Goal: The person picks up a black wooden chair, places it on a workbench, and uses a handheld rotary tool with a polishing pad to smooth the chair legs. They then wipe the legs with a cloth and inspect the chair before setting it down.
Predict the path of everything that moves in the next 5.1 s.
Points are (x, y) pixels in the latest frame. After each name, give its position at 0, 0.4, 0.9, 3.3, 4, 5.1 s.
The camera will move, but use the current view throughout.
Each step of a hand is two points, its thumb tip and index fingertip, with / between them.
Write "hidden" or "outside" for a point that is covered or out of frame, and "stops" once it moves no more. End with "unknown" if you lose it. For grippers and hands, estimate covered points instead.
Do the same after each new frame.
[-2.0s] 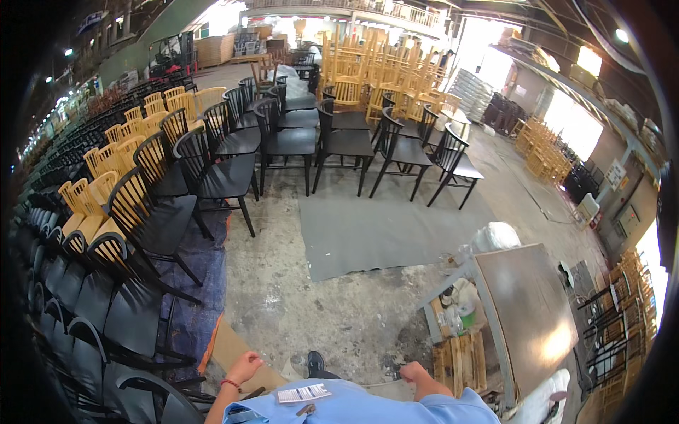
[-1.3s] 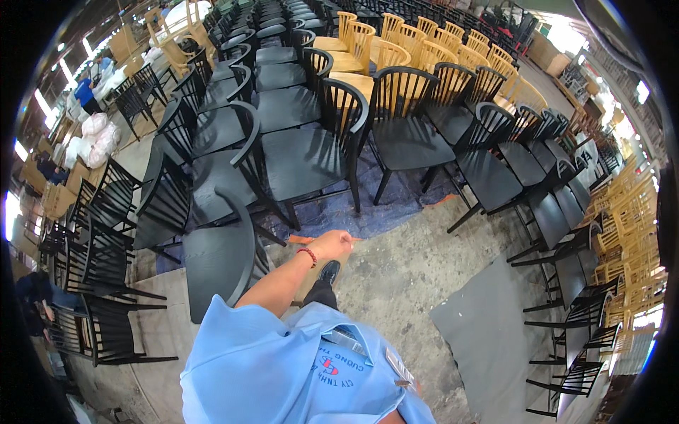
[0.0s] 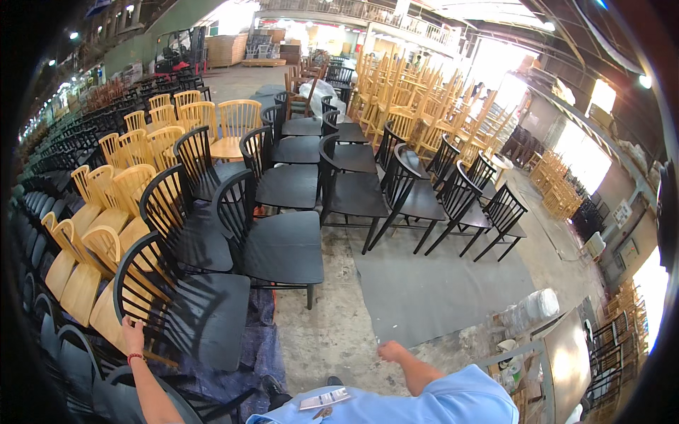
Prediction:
black spindle-back wooden chair: (193, 313) (189, 308) (213, 309) (604, 377) (608, 350) (606, 340)
left hand: (140, 318)/(128, 311) (126, 302)/(123, 303) (156, 319)/(157, 319) unknown
right hand: (377, 352)/(378, 355) (393, 373)/(394, 378) (375, 348)/(376, 352) (575, 413)/(577, 403) (601, 391)/(601, 386) unknown

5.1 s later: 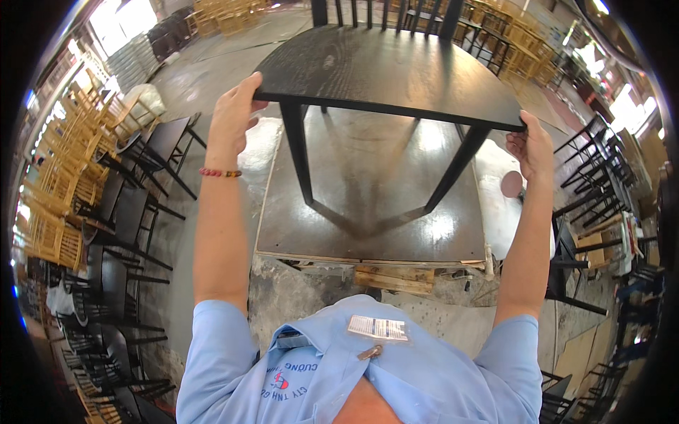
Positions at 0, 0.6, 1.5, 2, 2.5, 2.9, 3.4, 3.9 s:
black spindle-back wooden chair: (382, 79) (397, 81) (395, 68) stops
black spindle-back wooden chair: (565, 263) (565, 263) (565, 263) (565, 263) (565, 263) (566, 260) (573, 251) (608, 264)
left hand: (258, 74)/(264, 87) (257, 78)/(260, 84) (384, 317)/(382, 314) (529, 348)/(526, 343) (578, 322)/(582, 309) (577, 313)/(580, 307) (619, 231)/(617, 232) (659, 235)/(657, 234)
right hand: (525, 110)/(517, 120) (523, 113)/(512, 119) (407, 406)/(400, 410) (475, 398)/(472, 398) (483, 412)/(479, 412) (538, 381)/(534, 383) (569, 324)/(562, 330) (607, 329)/(605, 326)

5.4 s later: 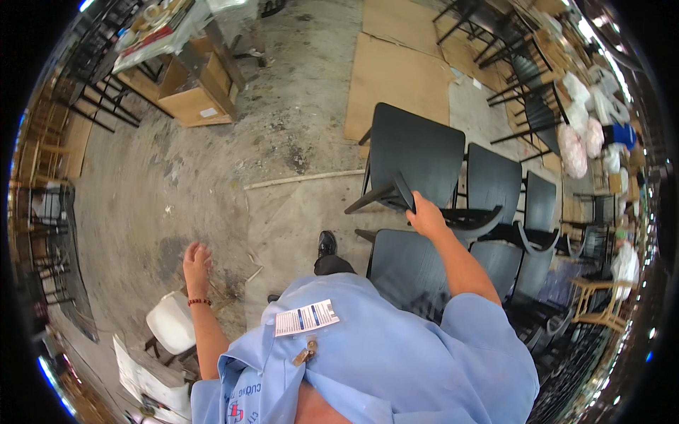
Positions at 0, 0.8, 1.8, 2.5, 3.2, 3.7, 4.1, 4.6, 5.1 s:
black spindle-back wooden chair: (416, 161) hidden hidden hidden hidden hidden hidden (420, 139) (420, 139)
left hand: (204, 251)/(201, 245) (280, 387)/(281, 382) outside outside outside outside outside unknown
right hand: (410, 212)/(415, 192) (243, 302)/(231, 282) outside outside unknown

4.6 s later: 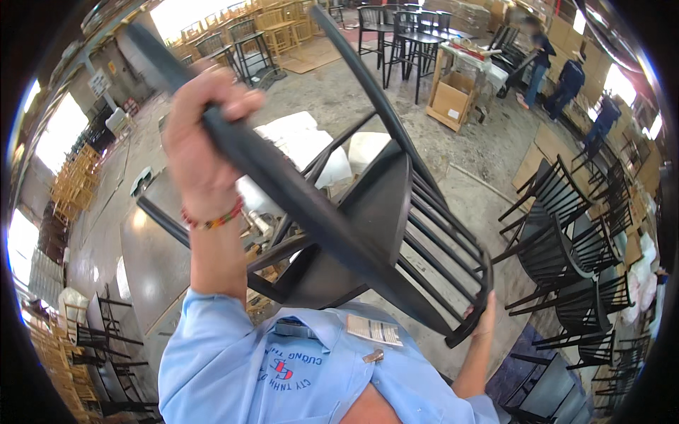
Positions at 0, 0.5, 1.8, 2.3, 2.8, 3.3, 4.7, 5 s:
black spindle-back wooden chair: (355, 223) (393, 138) (380, 127) (386, 124) (380, 124) (378, 128) (377, 131) (371, 123)
handheld rotary tool with yellow pad: (258, 155) (258, 155) (258, 155) (258, 155) (258, 155) (261, 155) (386, 67) (349, 84)
left hand: (203, 78)/(212, 73) (455, 10)/(452, 14) (343, 140)/(338, 136) (363, 139)/(357, 135) (360, 145)/(353, 137) (285, 167)/(274, 172) (363, 143)/(352, 138) (367, 130)/(364, 126)
right hand: (497, 290)/(478, 294) (451, 250)/(435, 257) (435, 132)/(436, 130) (446, 122)/(447, 121) (445, 132)/(445, 129) (428, 173)/(430, 176) (400, 77)/(403, 73) (369, 100)/(367, 92)

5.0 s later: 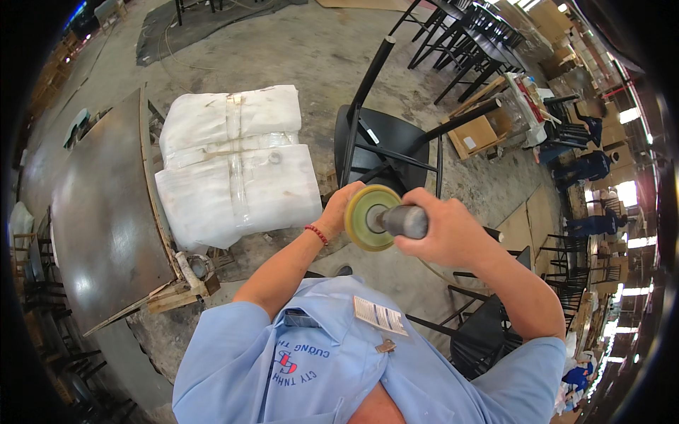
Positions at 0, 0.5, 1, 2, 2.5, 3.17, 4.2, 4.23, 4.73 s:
black spindle-back wooden chair: (384, 148) (386, 149) (387, 150) (388, 154) (389, 162) (395, 166) (397, 165) (396, 163) (402, 155)
handheld rotary tool with yellow pad: (393, 219) (417, 199) (414, 205) (419, 200) (523, 231) (526, 253) (551, 206) (551, 193) (518, 111)
left hand: (374, 208)/(373, 195) (378, 210)/(373, 197) (378, 208)/(372, 197) (376, 212)/(371, 198) (380, 210)/(372, 199) (369, 202)/(362, 203) (368, 222)/(361, 215) (368, 222)/(362, 215) (364, 217)/(357, 219)
right hand: (406, 240)/(412, 207) (430, 213)/(443, 190) (426, 216)/(438, 192) (424, 219)/(438, 193) (526, 239)/(532, 231) (523, 257)/(529, 256) (548, 208)/(552, 211) (550, 196)/(554, 199) (518, 105)/(522, 107)

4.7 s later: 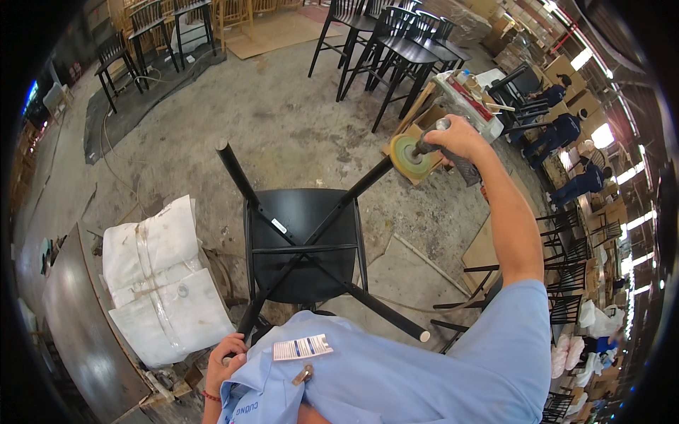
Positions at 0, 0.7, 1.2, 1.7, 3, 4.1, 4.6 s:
black spindle-back wooden chair: (304, 244) (298, 242) (275, 251) (269, 256) (268, 258) (250, 313) (250, 313)
handheld rotary tool with yellow pad: (430, 148) (444, 138) (350, 97) (240, 119) (508, 161) (258, 364) (151, 272)
left hand: (245, 357)/(242, 355) (247, 356)/(242, 354) (253, 354)/(250, 351) (258, 352)/(256, 347) (261, 358)/(261, 351) (201, 393)/(205, 397) (176, 377)/(176, 379)
right hand: (431, 135)/(440, 132) (440, 130)/(450, 128) (353, 93)/(362, 86) (231, 114)/(246, 92) (545, 128)/(525, 145) (253, 355)/(248, 350) (138, 258)/(149, 245)

